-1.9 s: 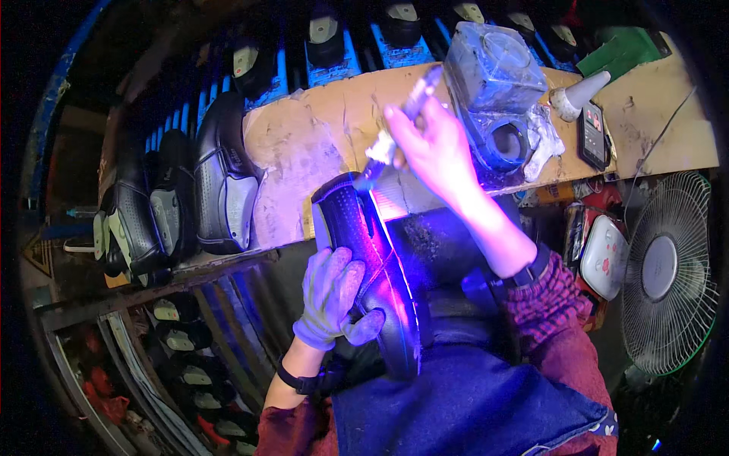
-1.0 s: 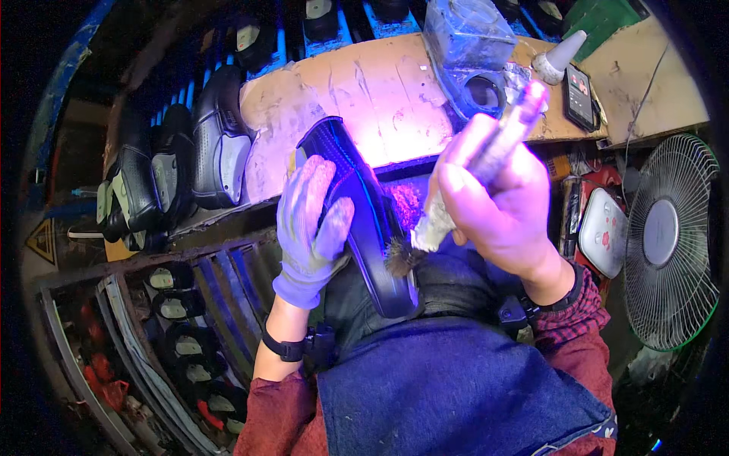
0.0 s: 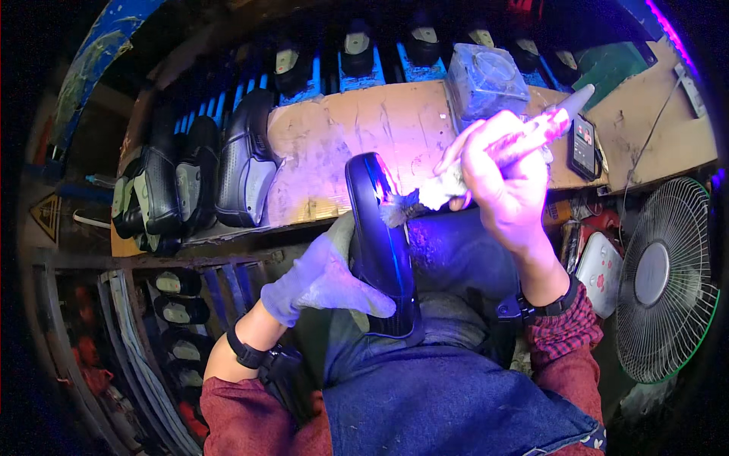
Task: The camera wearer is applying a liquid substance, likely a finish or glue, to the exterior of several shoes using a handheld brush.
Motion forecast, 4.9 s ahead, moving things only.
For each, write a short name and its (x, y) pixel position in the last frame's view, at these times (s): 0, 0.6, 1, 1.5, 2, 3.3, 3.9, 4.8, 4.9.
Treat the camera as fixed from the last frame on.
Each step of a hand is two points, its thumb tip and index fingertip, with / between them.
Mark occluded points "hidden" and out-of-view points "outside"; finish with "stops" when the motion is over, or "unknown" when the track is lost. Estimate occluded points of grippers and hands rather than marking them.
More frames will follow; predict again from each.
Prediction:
brush with white-wrapped handle: (484, 160) (523, 145) (530, 152) (454, 187) (427, 147) (435, 113) (513, 134) (510, 154) (516, 157)
black leather shoe on a last: (382, 245) (369, 219) (400, 209) (387, 207) (380, 211) (345, 203) (232, 56) (276, 71) (276, 71)
black leather shoe on a last: (245, 162) (245, 162) (245, 162) (245, 162) (245, 162) (245, 162) (245, 162) (248, 156) (293, 168)
left hand: (390, 309)/(388, 217) (366, 237)/(357, 206) (348, 233)/(362, 207) (362, 220)/(383, 213) (359, 219)/(385, 210) (360, 212)/(364, 198) (234, 38)/(228, 53) (259, 126)/(230, 108) (303, 142)/(298, 111)
right hand: (458, 152)/(462, 157) (506, 138)/(511, 143) (519, 147)/(529, 151) (446, 169)/(451, 180) (416, 135)/(425, 142) (437, 108)/(421, 85) (521, 131)/(518, 122) (503, 150)/(497, 145) (510, 154)/(503, 150)

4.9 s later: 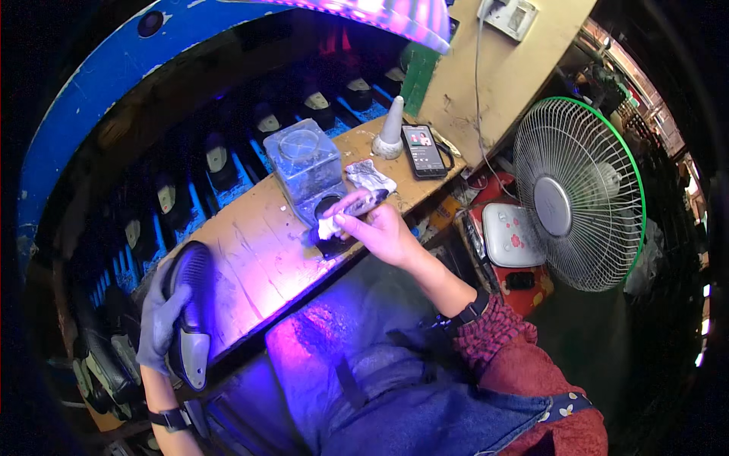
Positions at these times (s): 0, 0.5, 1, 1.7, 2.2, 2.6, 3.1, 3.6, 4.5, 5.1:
brush with white-wrapped handle: (345, 215) (343, 203) (343, 204) (293, 250) (238, 235) (269, 276) (329, 316) (314, 310) (304, 247) (354, 208)
black leather shoe on a last: (188, 313) (189, 292) (181, 279) (278, 344) (284, 346) (281, 347) (275, 343) (229, 321) (268, 334) (261, 321)
left hand: (183, 291)/(170, 263) (209, 308)/(167, 254) (212, 292)/(156, 264) (289, 363)/(254, 335) (306, 377)/(268, 344) (297, 370)/(259, 338) (253, 336)/(232, 313) (273, 360)/(221, 307) (229, 312)/(252, 298) (239, 344)/(260, 319)
right hand: (336, 217)/(332, 215) (339, 206)/(343, 196) (336, 209)/(340, 198) (288, 239)/(290, 240) (226, 230)/(242, 232) (253, 275)/(265, 273) (298, 329)/(311, 323) (296, 329)/(303, 313) (296, 243)/(303, 246) (341, 209)/(351, 208)

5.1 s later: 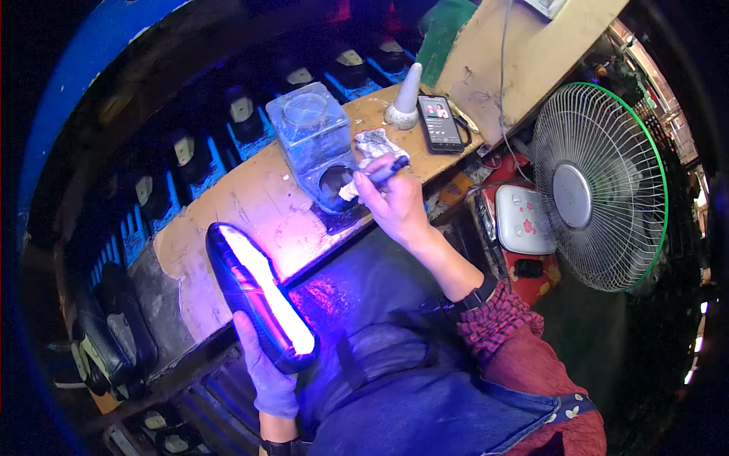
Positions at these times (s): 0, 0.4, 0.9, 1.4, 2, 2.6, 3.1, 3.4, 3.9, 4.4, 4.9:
brush with white-wrapped handle: (367, 180) (244, 199) (282, 257) (221, 355) (244, 213) (254, 194) (294, 274) (300, 292) (352, 213) (354, 188) (350, 207)
black leather shoe on a last: (262, 296) (260, 295) (264, 298) (275, 358) (224, 309) (242, 309) (231, 313) (213, 302) (121, 227) (130, 214) (130, 214)
black leather shoe on a last: (102, 340) (102, 340) (102, 340) (102, 340) (102, 340) (102, 340) (102, 340) (102, 340) (102, 340) (98, 333) (94, 327)
left hand: (238, 322)/(260, 295) (253, 318)/(275, 296) (251, 315)/(276, 292) (232, 332)/(242, 296) (256, 303)/(249, 292) (262, 340)/(234, 323) (247, 337)/(226, 320) (234, 329)/(210, 314) (130, 211)/(117, 230) (118, 199)/(102, 210) (99, 309)/(73, 294)
right hand: (352, 181)/(363, 180) (228, 192)/(247, 191) (268, 258)/(279, 258) (254, 384)/(233, 344) (241, 245)/(237, 226) (239, 182)/(246, 183) (276, 282)/(284, 281) (283, 294)/(297, 291) (358, 178)/(360, 181) (354, 166)/(356, 169) (344, 196)/(346, 200)

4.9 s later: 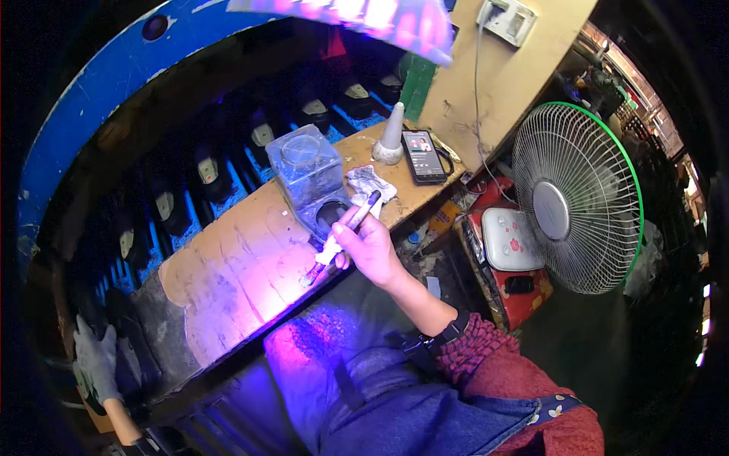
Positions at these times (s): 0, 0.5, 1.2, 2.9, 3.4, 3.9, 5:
brush with white-wrapped handle: (342, 237) (354, 201) (346, 205) (299, 306) (351, 376) (302, 275) (295, 294)
black leather shoe on a last: (97, 348) (209, 284) (172, 286) (279, 360) (267, 357) (270, 348) (278, 348)
left hand: (102, 332)/(75, 315) (224, 308)/(196, 255) (199, 285)/(144, 271) (283, 370)/(250, 342) (267, 351)/(221, 329) (321, 396)/(261, 331) (287, 365)/(273, 332)
right hand: (336, 228)/(338, 231) (346, 201)/(350, 194) (335, 213)/(342, 202) (282, 313)/(299, 315) (340, 403)/(330, 372) (291, 259)/(294, 254) (281, 306)/(282, 296)

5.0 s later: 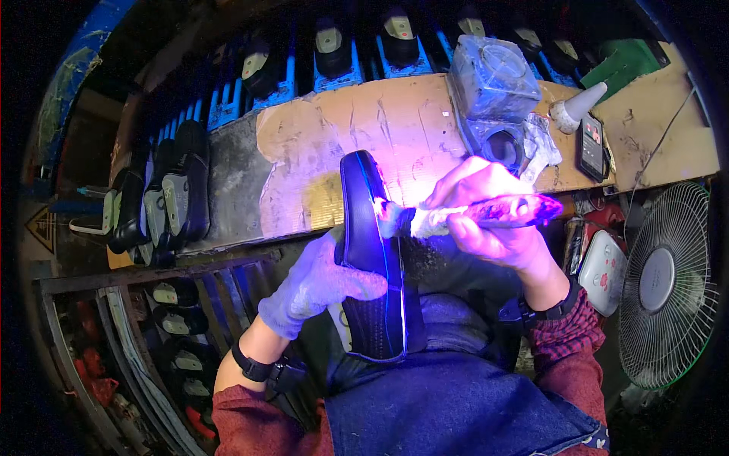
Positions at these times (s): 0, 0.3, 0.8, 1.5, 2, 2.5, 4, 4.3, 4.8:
brush with white-wrapped handle: (467, 217) (500, 194) (549, 163) (422, 175) (426, 245) (461, 234) (550, 141) (534, 151) (523, 148)
black leather shoe on a last: (376, 256) (377, 251) (369, 226) (374, 226) (357, 209) (312, 288) (240, 81) stops
black leather shoe on a last: (187, 185) (187, 185) (187, 185) (187, 185) (187, 185) (187, 185) (196, 169) (231, 178) (244, 135)
left hand: (383, 283)/(380, 235) (352, 229)/(376, 220) (337, 237)/(368, 223) (345, 238)/(377, 232) (337, 224)/(361, 202) (342, 252)/(335, 226) (211, 157)/(179, 135) (235, 215)/(211, 151) (265, 157)/(173, 120)
right hand: (440, 222)/(449, 211) (488, 188)/(489, 187) (543, 153)/(544, 157) (399, 170)/(419, 176) (399, 291)/(426, 268) (398, 289)/(385, 241) (545, 132)/(543, 128) (525, 148)/(529, 142) (514, 149)/(519, 137)

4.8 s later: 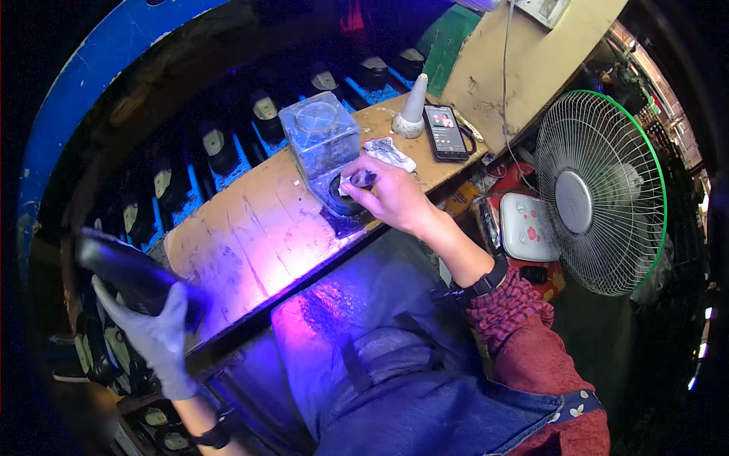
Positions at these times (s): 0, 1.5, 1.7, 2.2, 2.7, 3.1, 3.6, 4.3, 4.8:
brush with white-wrapped handle: (355, 182) (293, 267) (314, 287) (372, 356) (319, 262) (305, 267) (366, 162) (281, 247) (278, 266)
black leather shoe on a last: (142, 277) (281, 340) (285, 344) (271, 346) (270, 340) (275, 332) (262, 318) (268, 307) (274, 311)
left hand: (169, 284)/(100, 274) (290, 363)/(265, 330) (288, 349)/(268, 328) (264, 326)/(238, 307) (321, 396)/(280, 313) (305, 378)/(283, 306) (217, 313)/(255, 289) (263, 328)/(285, 311) (266, 327)/(290, 309)
right hand: (348, 188)/(349, 175) (280, 264)/(288, 270) (299, 286)/(303, 289) (348, 391)/(344, 351) (299, 242)/(304, 235) (287, 268)/(296, 265) (354, 161)/(363, 161) (269, 246)/(278, 248) (263, 272)/(282, 271)

